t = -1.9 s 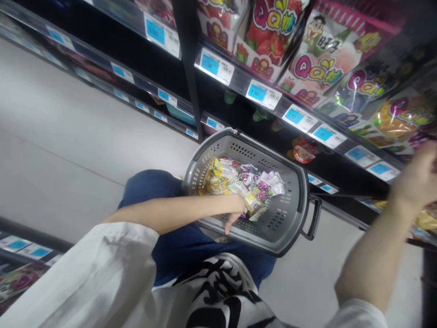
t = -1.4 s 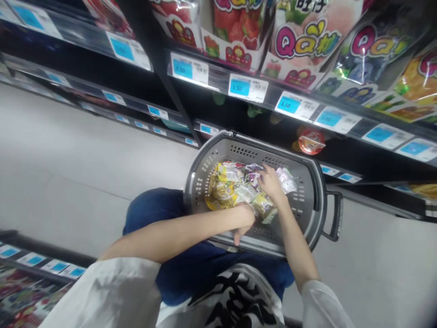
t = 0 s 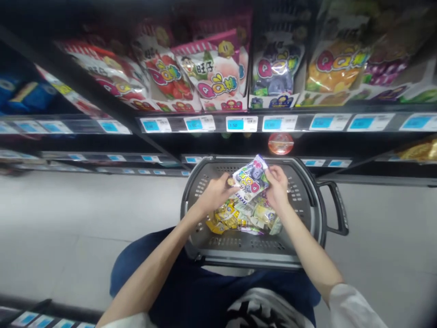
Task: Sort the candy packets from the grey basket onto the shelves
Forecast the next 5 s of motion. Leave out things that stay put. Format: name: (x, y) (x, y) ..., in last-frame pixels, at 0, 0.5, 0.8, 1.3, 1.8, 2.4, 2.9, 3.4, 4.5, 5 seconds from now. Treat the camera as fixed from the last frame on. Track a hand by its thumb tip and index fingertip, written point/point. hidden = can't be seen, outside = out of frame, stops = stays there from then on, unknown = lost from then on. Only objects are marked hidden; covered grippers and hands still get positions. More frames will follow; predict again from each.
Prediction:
purple and white QQ blueberry candy packet: (251, 179) (246, 168) (244, 172) (240, 170) (232, 183) (232, 181) (232, 181) (232, 182) (215, 189) (214, 188)
left hand: (238, 189)/(234, 182) (237, 161)/(224, 152) (233, 161)/(224, 156) (230, 156)/(224, 154) (230, 157)/(221, 152) (226, 155)/(217, 148) (229, 156)/(220, 148) (230, 158)/(224, 151) (201, 141)/(220, 145) (207, 142)/(220, 149)
right hand: (265, 173)/(270, 172) (264, 174)/(264, 173) (261, 176)/(262, 175) (254, 182)/(254, 176) (237, 204)/(239, 201) (238, 201)/(239, 195) (237, 202)/(239, 195) (237, 202)/(239, 196) (233, 216)/(226, 219) (233, 214)/(225, 216)

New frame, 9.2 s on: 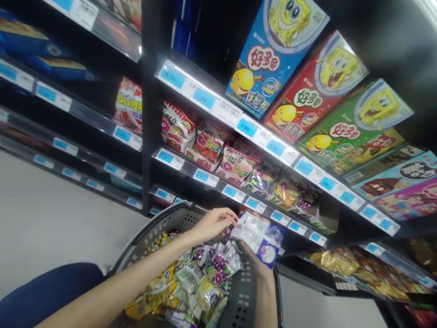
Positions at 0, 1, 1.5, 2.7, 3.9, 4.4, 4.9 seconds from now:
purple and white QQ blueberry candy packet: (258, 237) (267, 179) (259, 178) (262, 177) stops
left hand: (235, 220)/(237, 221) (234, 232)/(237, 232) (240, 220)/(252, 220) (250, 202)/(259, 195) (156, 294)/(157, 293) (157, 283)/(160, 278) (177, 268)/(184, 266)
right hand: (242, 245)/(251, 225) (263, 179)/(279, 184) (262, 186)/(257, 186) (256, 171)/(254, 176) (185, 281)/(181, 275) (189, 290)/(189, 271) (192, 274)/(190, 263)

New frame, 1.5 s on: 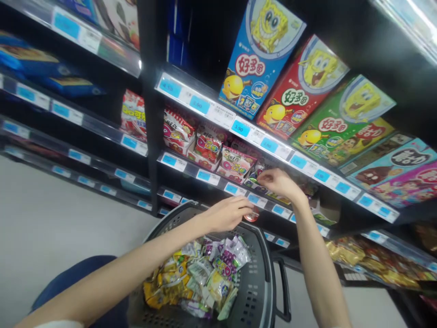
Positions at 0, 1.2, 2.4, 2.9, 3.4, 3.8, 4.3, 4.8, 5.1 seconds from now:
pale yellow candy packet with blue logo: hidden hidden hidden hidden (200, 266) (204, 241) (214, 228) (219, 236) (220, 241)
left hand: (242, 214)/(253, 213) (251, 197)/(259, 190) (171, 283)/(171, 282) (171, 273)/(173, 270) (188, 260)/(194, 258) (204, 230)/(204, 232) (210, 216)/(210, 217) (208, 237)/(214, 220) (208, 258)/(216, 238)
right hand: (262, 181)/(257, 181) (256, 167)/(254, 172) (196, 272)/(192, 266) (200, 279)/(199, 263) (201, 266)/(199, 255) (212, 245)/(208, 244) (215, 241)/(214, 238) (229, 234)/(226, 232) (232, 234)/(232, 231)

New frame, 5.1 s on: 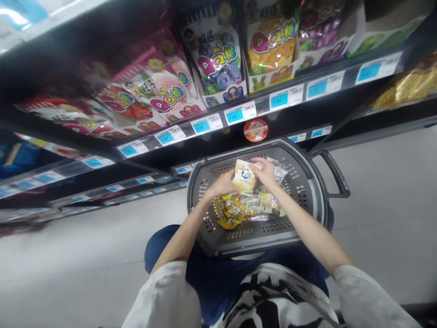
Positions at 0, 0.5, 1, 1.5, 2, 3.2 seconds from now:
pale yellow candy packet with blue logo: (244, 176) (248, 177) (249, 176) (249, 176) (248, 172) (256, 175)
left hand: (242, 193)/(242, 174) (249, 196)/(248, 178) (249, 196)/(249, 180) (249, 195)/(248, 181) (247, 187)/(244, 171) (256, 197)/(260, 194)
right hand: (248, 165)/(250, 161) (252, 163)/(257, 157) (252, 163)/(257, 158) (252, 163)/(256, 158) (257, 163)/(257, 157) (268, 152)/(251, 155)

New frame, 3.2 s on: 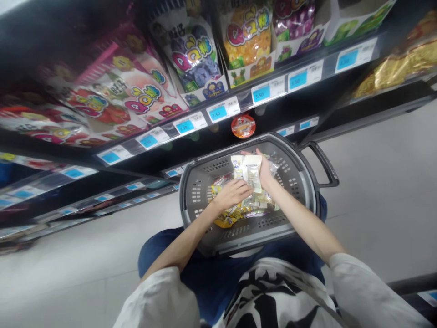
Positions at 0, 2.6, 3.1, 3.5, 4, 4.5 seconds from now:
pale yellow candy packet with blue logo: (247, 171) hidden hidden hidden (293, 203) (282, 198)

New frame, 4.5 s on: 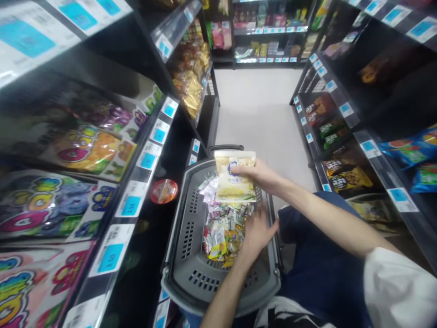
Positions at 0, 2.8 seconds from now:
pale yellow candy packet with blue logo: (235, 176) (347, 212)
right hand: (232, 171)/(228, 165) (359, 198)/(364, 198)

